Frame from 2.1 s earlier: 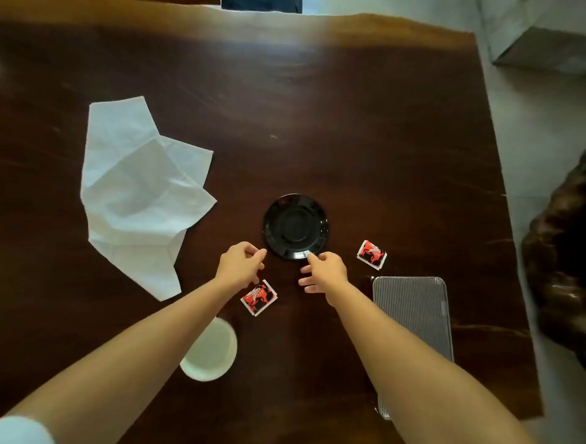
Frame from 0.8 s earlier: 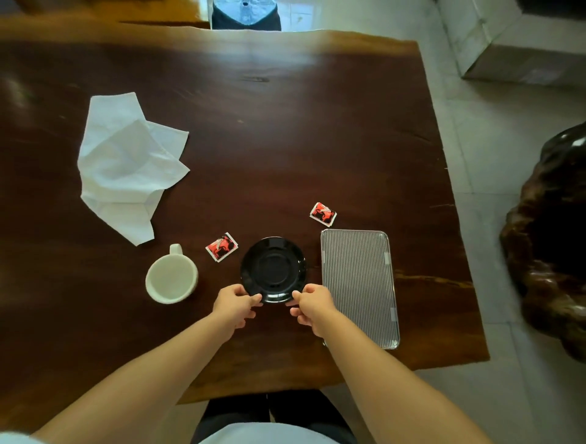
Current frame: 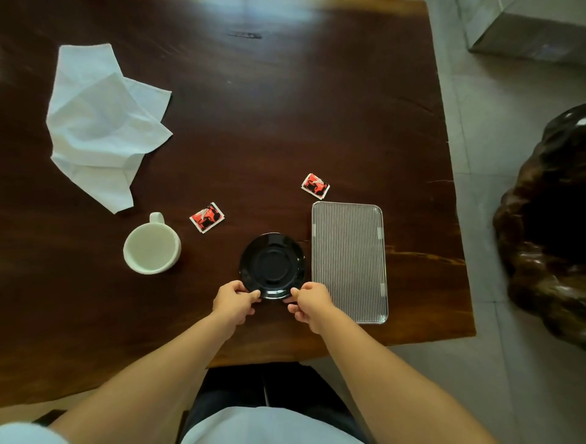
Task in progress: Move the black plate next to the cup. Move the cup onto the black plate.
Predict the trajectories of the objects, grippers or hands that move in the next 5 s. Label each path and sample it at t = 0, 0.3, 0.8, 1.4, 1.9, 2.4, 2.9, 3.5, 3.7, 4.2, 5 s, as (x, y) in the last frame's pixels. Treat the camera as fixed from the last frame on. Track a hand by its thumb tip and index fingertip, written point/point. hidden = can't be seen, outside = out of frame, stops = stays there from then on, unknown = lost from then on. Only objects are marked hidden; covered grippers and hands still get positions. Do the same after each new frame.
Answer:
white cup with handle: (152, 247) (152, 247) (152, 247) (152, 247) (152, 247) (157, 250) (149, 249) (138, 257) (143, 258) (183, 273) (285, 288)
left hand: (259, 291)/(254, 296) (262, 291)/(258, 296) (259, 292)/(255, 294) (222, 281)/(218, 284) (131, 253)/(134, 250) (130, 243)/(134, 248) (136, 235)/(135, 233) (122, 262)/(128, 241) (126, 279)/(142, 244) (168, 300)/(183, 255) (275, 314)/(276, 268)
right hand: (294, 290)/(296, 288) (297, 292)/(295, 296) (298, 302)/(298, 298) (273, 267)/(266, 269) (196, 249)/(188, 249) (173, 265)/(182, 251) (194, 264)/(207, 239) (152, 286)/(174, 243) (142, 274)/(165, 247) (181, 287)/(203, 263) (290, 299)/(303, 280)

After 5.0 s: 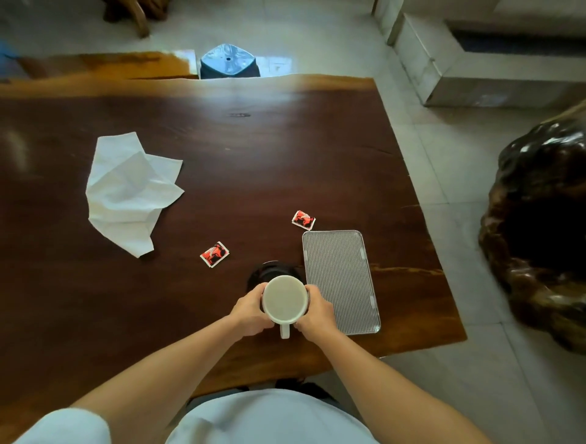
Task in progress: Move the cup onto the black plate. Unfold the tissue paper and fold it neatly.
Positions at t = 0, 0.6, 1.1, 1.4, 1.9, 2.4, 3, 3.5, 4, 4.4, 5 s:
white cup with handle: (285, 299) (280, 288) (279, 278) (277, 280) (278, 286) stops
left hand: (278, 324)/(276, 285) (274, 311)/(271, 277) (273, 299)/(265, 268) (270, 300)/(263, 271) (264, 302)/(255, 276) (239, 305)/(246, 286) (204, 268)/(198, 269) (142, 269)/(137, 268) (127, 261)/(123, 258) (132, 257)/(128, 252) (121, 227)/(125, 228)
right hand: (290, 308)/(299, 292) (285, 294)/(292, 279) (283, 290)/(289, 271) (285, 294)/(285, 274) (293, 312)/(291, 283) (302, 287)/(298, 276) (247, 255)/(249, 258) (188, 242)/(189, 245) (143, 256)/(151, 252) (144, 251)/(156, 248) (134, 226)/(135, 235)

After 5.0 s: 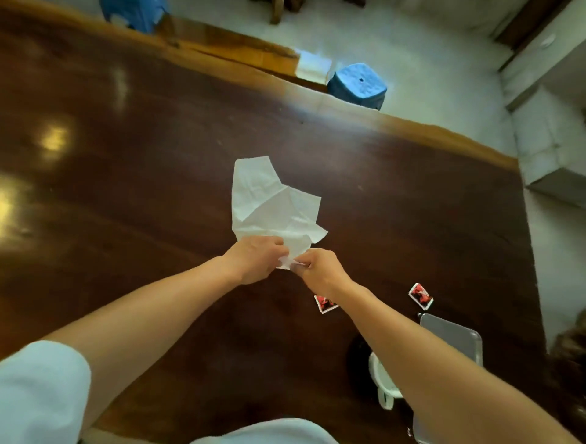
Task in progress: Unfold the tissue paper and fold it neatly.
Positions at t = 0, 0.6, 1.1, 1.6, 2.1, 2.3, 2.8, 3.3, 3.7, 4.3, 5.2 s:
white tissue napkin: (274, 211) (323, 258) (313, 250) (333, 129) (275, 221) (267, 278) (265, 317) (261, 300) (260, 301) (260, 299) (260, 295)
left hand: (281, 258)/(280, 258) (298, 250)/(280, 254) (230, 196)/(239, 202) outside (106, 255)/(135, 250) (131, 339)/(149, 336) (168, 320)/(164, 327) (168, 271)/(167, 275) (176, 265)/(175, 271) (172, 253)/(171, 253) (174, 341)/(168, 335)
right hand: (294, 263)/(301, 279) (434, 231)/(422, 250) (492, 200)/(489, 234) outside (399, 272)/(395, 269) (372, 333)/(369, 333) (363, 313)/(362, 320) (341, 257)/(337, 267) (334, 255)/(332, 267) (332, 255)/(333, 262) (342, 330)/(344, 323)

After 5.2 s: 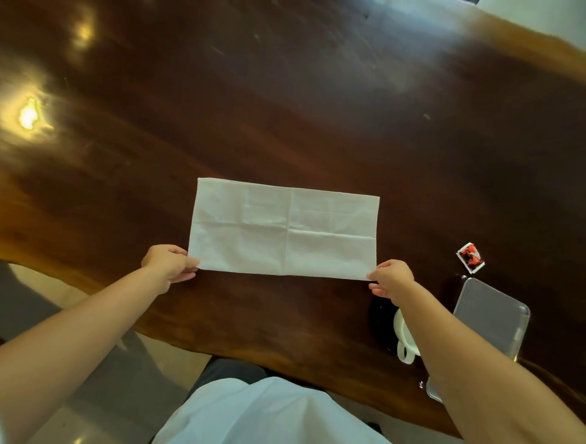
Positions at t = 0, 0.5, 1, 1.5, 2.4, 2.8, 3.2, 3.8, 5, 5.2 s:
white tissue napkin: (287, 230) (286, 230) (283, 233) (285, 233) (233, 231) (234, 231) (241, 229) (228, 231) (234, 234) (235, 234)
left hand: (196, 263)/(189, 256) (188, 254)/(181, 252) (186, 263)/(178, 256) (190, 266)/(185, 261) (189, 266)/(189, 264) (193, 248)/(190, 254) (221, 251)/(213, 250) (195, 265)/(194, 260) (193, 271)/(192, 269) (192, 271)/(189, 271)
right hand: (370, 279)/(374, 272) (370, 279)/(375, 277) (367, 284)/(371, 283) (378, 267)/(378, 265) (181, 283)/(185, 277) (233, 284)/(236, 271) (247, 285)/(257, 264) (277, 275)/(274, 268) (283, 276)/(281, 282) (283, 278)/(282, 282)

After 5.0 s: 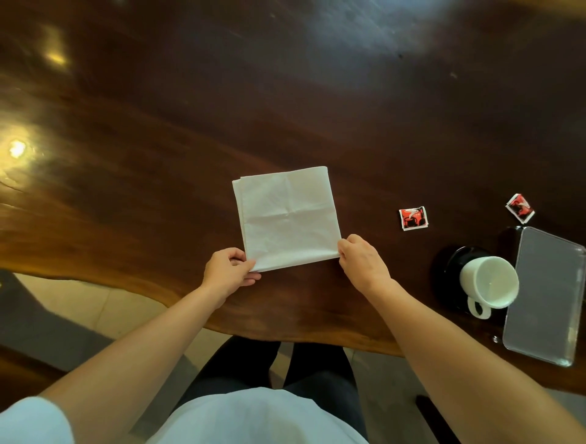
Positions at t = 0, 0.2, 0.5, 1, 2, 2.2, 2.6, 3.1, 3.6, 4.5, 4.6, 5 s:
left hand: (252, 261)/(250, 259) (251, 261)/(248, 261) (253, 264)/(241, 271) (268, 254)/(259, 244) (247, 197)/(230, 192) (244, 197)/(227, 191) (227, 189)/(225, 187) (239, 182)/(236, 184) (232, 185)/(236, 184) (269, 205)/(250, 179) (269, 205)/(251, 179) (291, 192)/(272, 168)
right hand: (344, 252)/(345, 258) (344, 254)/(343, 258) (352, 260)/(345, 256) (299, 225)/(302, 201) (252, 185)/(248, 183) (252, 189)/(250, 191) (244, 182)/(242, 184) (240, 180)/(238, 180) (280, 174)/(279, 166) (297, 202)/(312, 173) (297, 203)/(313, 173) (293, 190)/(306, 161)

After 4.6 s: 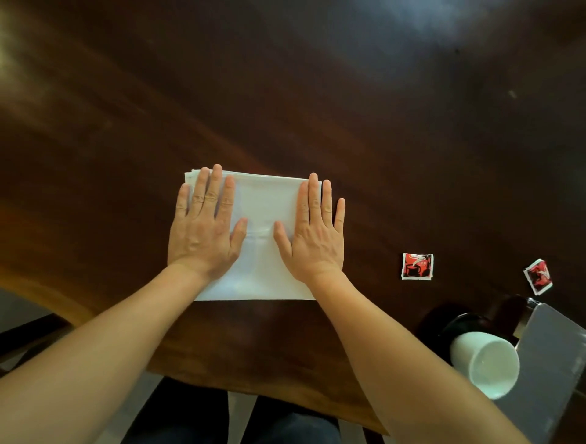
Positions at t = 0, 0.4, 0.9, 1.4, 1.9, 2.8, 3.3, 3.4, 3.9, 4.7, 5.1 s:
white tissue napkin: (255, 236) (252, 236) (252, 240) (250, 241) (258, 237) (260, 257) (260, 251) (260, 250) (260, 247) (259, 264) (245, 286)
left hand: (243, 216)/(226, 175) (274, 206)/(256, 167) (226, 240)/(217, 197) (207, 196)/(210, 167) (192, 195)/(198, 193) (240, 286)/(245, 238) (238, 278)/(233, 224) (236, 277)/(230, 224) (227, 320)/(227, 259) (228, 373)/(253, 323) (221, 362)/(244, 312)
right hand: (280, 219)/(309, 184) (278, 205)/(303, 170) (298, 246)/(318, 210) (306, 202)/(300, 172) (320, 204)/(307, 193) (279, 272)/(284, 239) (271, 250)/(285, 212) (298, 244)/(310, 210) (308, 219)/(333, 186) (299, 219)/(303, 207) (272, 265)/(268, 253)

